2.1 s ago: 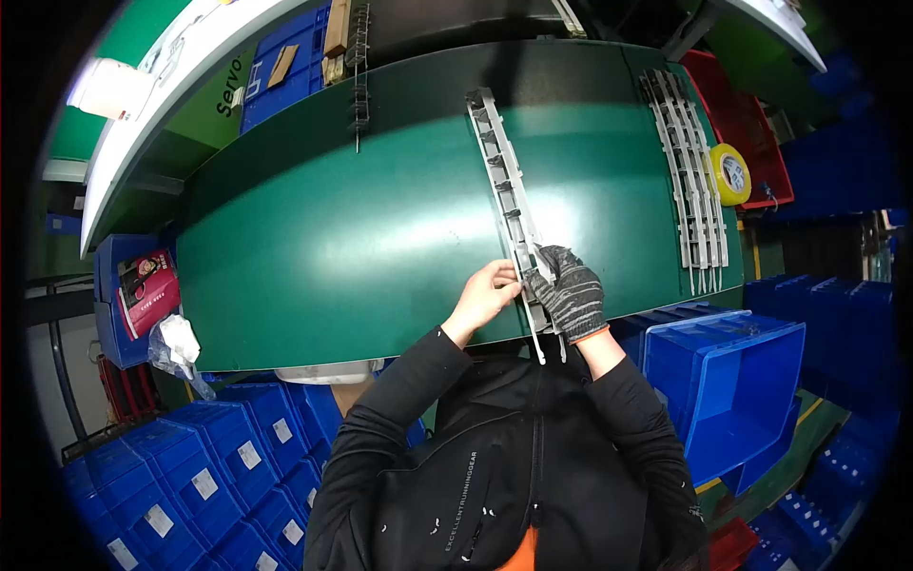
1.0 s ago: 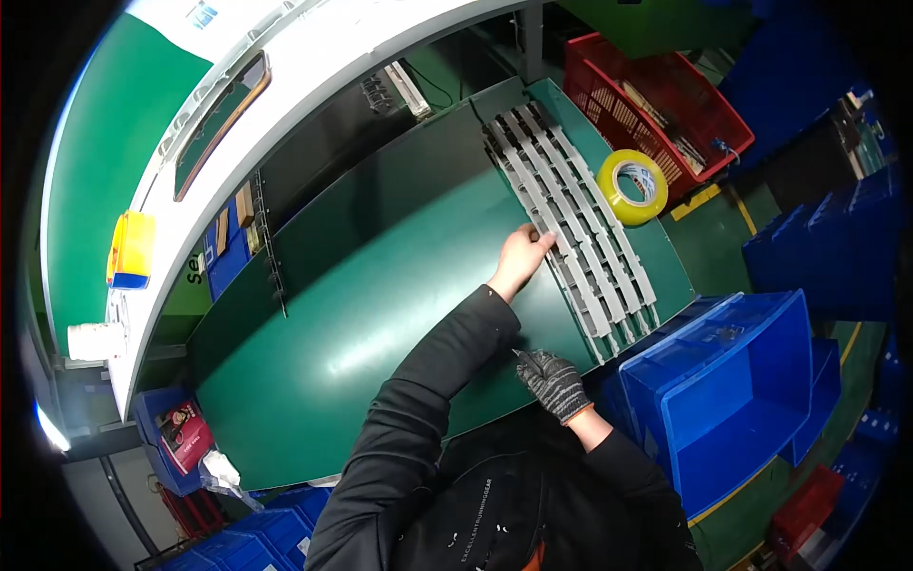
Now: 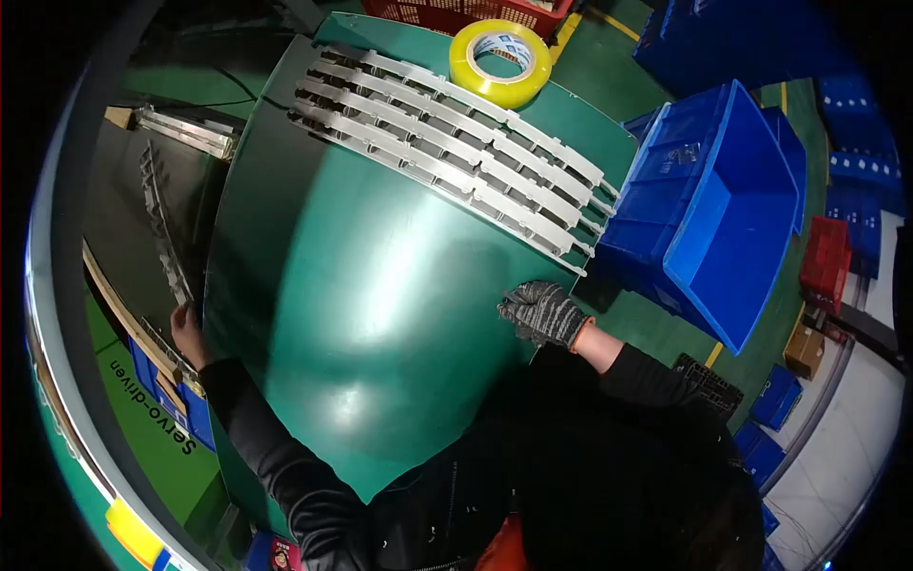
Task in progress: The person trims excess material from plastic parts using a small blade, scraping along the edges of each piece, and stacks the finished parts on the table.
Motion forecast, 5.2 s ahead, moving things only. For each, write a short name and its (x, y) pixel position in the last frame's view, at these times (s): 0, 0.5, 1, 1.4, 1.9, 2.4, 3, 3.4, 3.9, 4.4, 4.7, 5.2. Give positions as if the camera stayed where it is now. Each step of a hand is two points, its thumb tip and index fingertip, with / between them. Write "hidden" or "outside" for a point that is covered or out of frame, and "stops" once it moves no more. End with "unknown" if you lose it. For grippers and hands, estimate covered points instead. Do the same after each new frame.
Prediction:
gray plastic louver strip: (225, 401) (241, 415) (364, 440) (354, 446) (414, 524) (413, 553) (417, 539) (408, 533) (410, 534) (406, 535) (405, 522) (405, 523)
gray plastic louver strip: (161, 228) (245, 407) (356, 415) stops
small trimming knife: (506, 303) (500, 294) (447, 420) (450, 424) (366, 487) (384, 492) (416, 514) (416, 523) (415, 514) (410, 507) (407, 503) (413, 509)
left hand: (188, 306)/(185, 302) (319, 446)/(315, 446) (381, 475)/(358, 475) (366, 443)/(350, 441) (443, 528)/(433, 516) (421, 560)/(418, 527) (427, 545)/(429, 523) (418, 537)/(419, 517) (417, 540)/(419, 515) (421, 542)/(418, 521) (417, 545)/(416, 523) (429, 547)/(424, 522)
right hand: (501, 310)/(514, 319) (495, 314)/(500, 315) (454, 432)/(464, 432) (455, 429)/(460, 431) (373, 501)/(376, 494) (402, 500)/(387, 491) (428, 520)/(426, 510) (426, 527)/(424, 518) (425, 521)/(423, 509) (365, 513)/(358, 505) (408, 507)/(409, 496) (421, 513)/(414, 507)

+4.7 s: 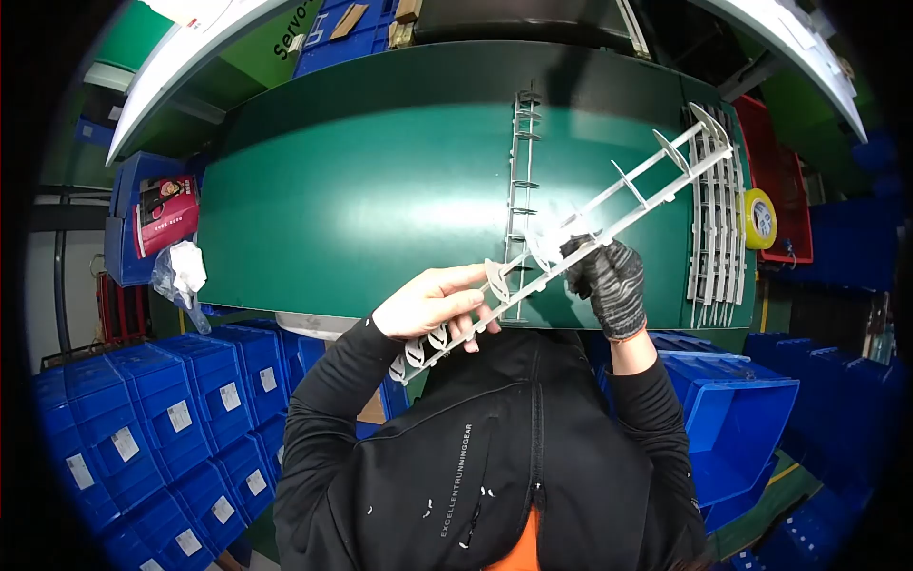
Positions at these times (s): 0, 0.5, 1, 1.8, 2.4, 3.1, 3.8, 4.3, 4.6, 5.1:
gray plastic louver strip: (559, 250) (559, 250) (508, 241) (540, 241) (553, 223) (561, 185) (544, 191) (587, 205) (538, 200) (497, 195)
small trimming knife: (573, 247) (560, 257) (547, 265) (556, 228) (542, 247) (574, 215) (513, 275) (570, 230) (569, 198) (510, 256)
left hand: (477, 288)/(501, 277) (486, 303)/(511, 285) (497, 287)/(498, 287) (507, 292)/(505, 277) (516, 289)/(514, 270) (458, 276)/(458, 288) (492, 253)/(494, 259) (501, 267)/(510, 267) (489, 259)/(502, 248) (440, 232)/(476, 238)
right hand: (589, 245)/(573, 249) (564, 267)/(556, 259) (561, 273)/(556, 277) (566, 239)/(569, 217) (546, 252)/(543, 255) (567, 236)/(563, 225) (523, 286)/(514, 300) (578, 229)/(569, 236) (569, 206)/(568, 198) (510, 269)/(511, 263)

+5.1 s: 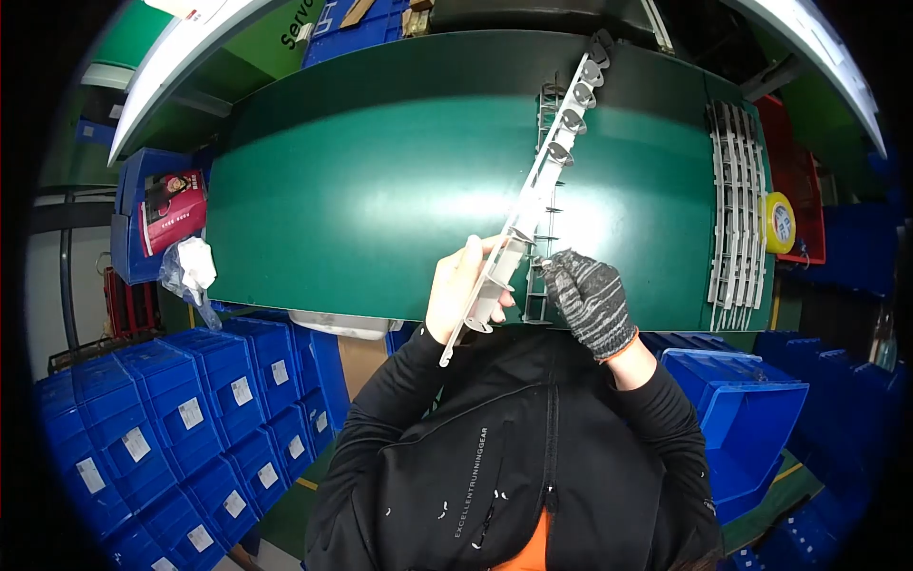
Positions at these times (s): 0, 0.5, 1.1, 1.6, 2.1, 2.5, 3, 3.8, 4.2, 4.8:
gray plastic louver strip: (531, 200) (496, 191) (508, 192) stops
gray plastic louver strip: (546, 207) (557, 194) (432, 214) (488, 319) (486, 329) (490, 327) (257, 272) (565, 266) (526, 274) (508, 263)
small trimming knife: (544, 264) (537, 229) (539, 247) (542, 273) (542, 284) (595, 262) (584, 253) (690, 196) (622, 213) (579, 239)
left hand: (471, 238)/(506, 242) (480, 261)/(483, 249) (295, 94)/(324, 86) (522, 243)/(526, 254) (531, 253)/(538, 265) (534, 254)/(539, 270) (76, 325)/(102, 349) (415, 276)/(437, 271) (525, 239)/(547, 272) (503, 225)/(528, 241)
right hand: (544, 279)/(544, 271) (537, 247)/(553, 230) (551, 326)/(545, 299) (552, 294)/(554, 284) (552, 302)/(558, 297) (591, 281)/(594, 279) (566, 270)/(554, 268) (654, 204)/(645, 206) (606, 237)/(606, 225) (581, 265)/(583, 262)

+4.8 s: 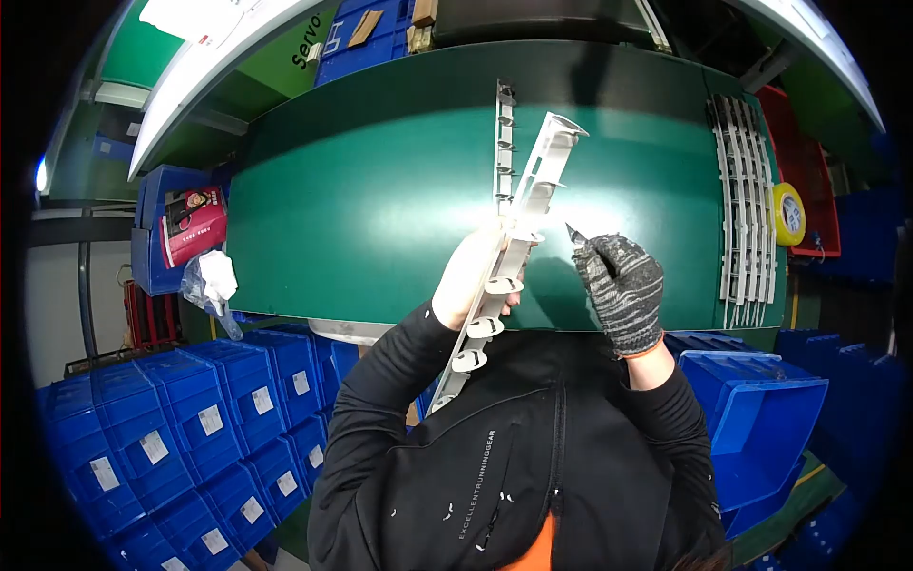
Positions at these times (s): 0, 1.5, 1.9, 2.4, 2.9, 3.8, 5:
gray plastic louver strip: (506, 260) (511, 268) (535, 259) (540, 248) (615, 242) (585, 183) (590, 184)
small trimming knife: (576, 236) (559, 269) (588, 232) (593, 284) (577, 282) (553, 280) (564, 259)
left hand: (501, 226)/(529, 241) (512, 233)/(535, 251) (538, 246)/(531, 263) (541, 248)/(526, 266) (519, 282)/(529, 271) (497, 251)/(509, 271) (530, 262)/(538, 275)
right hand: (579, 261)/(582, 258) (571, 285)/(576, 282) (602, 252)/(593, 257) (597, 274)/(584, 282) (712, 199)/(702, 195) (575, 288)/(570, 284) (574, 278)/(575, 273)

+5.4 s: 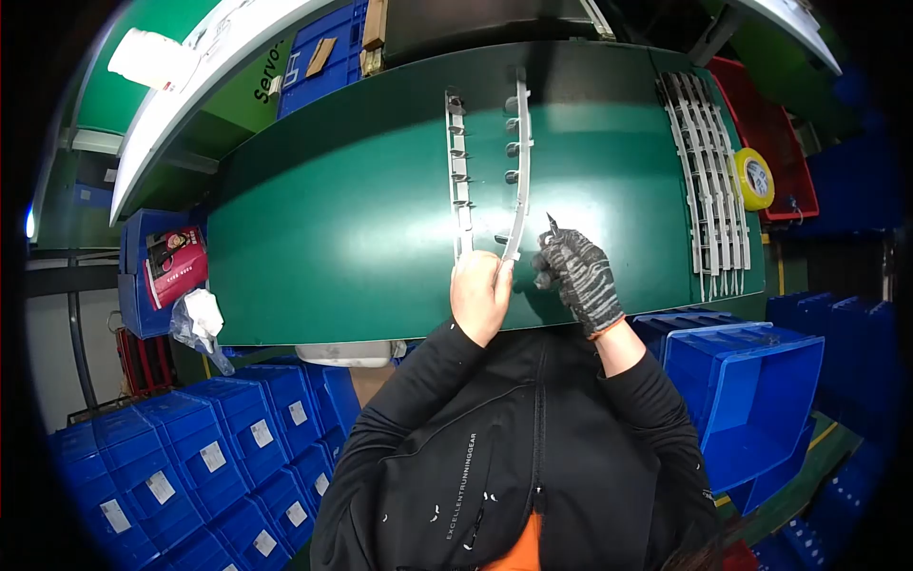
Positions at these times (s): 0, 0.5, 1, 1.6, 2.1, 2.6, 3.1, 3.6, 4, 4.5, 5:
gray plastic louver strip: (461, 200) (464, 200) (299, 312) (456, 166) (566, 210) (579, 227) (580, 228) (583, 202) (581, 187) (661, 178) (667, 175)
gray plastic louver strip: (519, 186) (633, 196) (462, 384) (615, 175) (593, 213) (602, 229) (613, 229) (598, 202) (586, 186) (664, 177) (672, 174)
small trimming knife: (553, 227) (651, 225) hidden hidden (625, 225) (635, 245) (646, 243) hidden hidden hidden (677, 261)
left hand: (510, 269)/(503, 272) (461, 262)/(449, 249) (378, 375)/(363, 368) (471, 265)/(462, 241) (567, 251)/(563, 226) (576, 261)/(577, 241) (578, 264)/(580, 244) (591, 266)/(583, 257) (597, 205)/(581, 191) (682, 183)/(659, 161) (700, 182)/(666, 154)
right hand: (545, 249)/(543, 246) (643, 234)/(651, 223) (491, 359)/(496, 353) (632, 229)/(633, 216) (612, 248)/(605, 240) (621, 264)/(612, 254) (641, 259)/(631, 252) (610, 266)/(620, 245) (608, 262)/(622, 233) (685, 263)/(686, 251) (683, 277)/(682, 263)

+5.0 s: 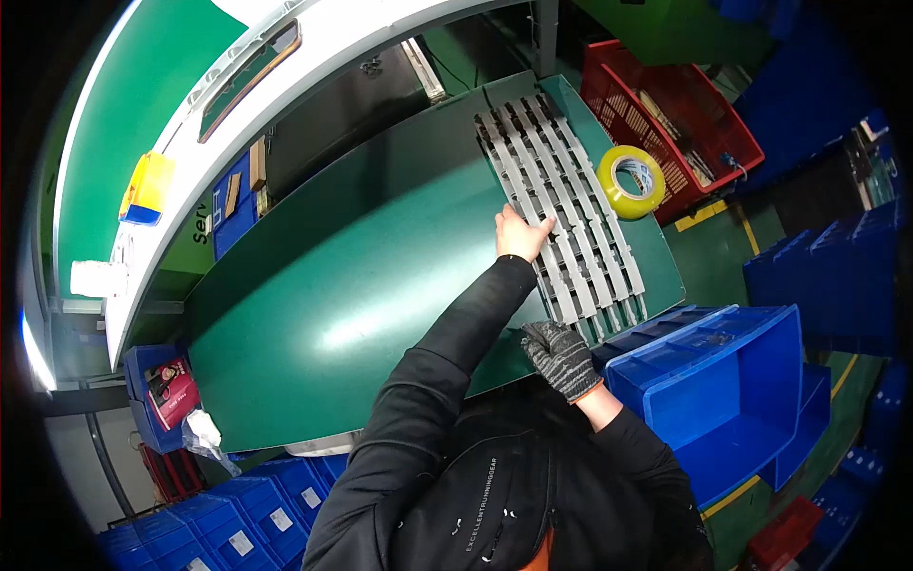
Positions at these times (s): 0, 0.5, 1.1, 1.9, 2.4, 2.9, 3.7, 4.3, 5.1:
gray plastic louver strip: hidden hidden hidden hidden (273, 157) (355, 103) (349, 333) (341, 359) (348, 391)
small trimming knife: (519, 330) (507, 345) (502, 333) (496, 321) (502, 310) (501, 308) (455, 347) (374, 312) (369, 319)
left hand: (550, 222)/(508, 206) (505, 194)/(470, 197) (291, 262)/(308, 269) (260, 206)/(259, 208) (280, 171)/(275, 158) (380, 116)/(381, 105) (355, 360)/(343, 345) (344, 395)/(347, 384) (332, 437)/(338, 418)
right hand: (529, 345)/(529, 328) (508, 358)/(511, 336) (364, 432)/(361, 426) (486, 326)/(483, 335) (493, 312)/(490, 329) (492, 311)/(490, 329) (451, 348)/(449, 353) (363, 330)/(369, 330) (348, 346)/(352, 337)

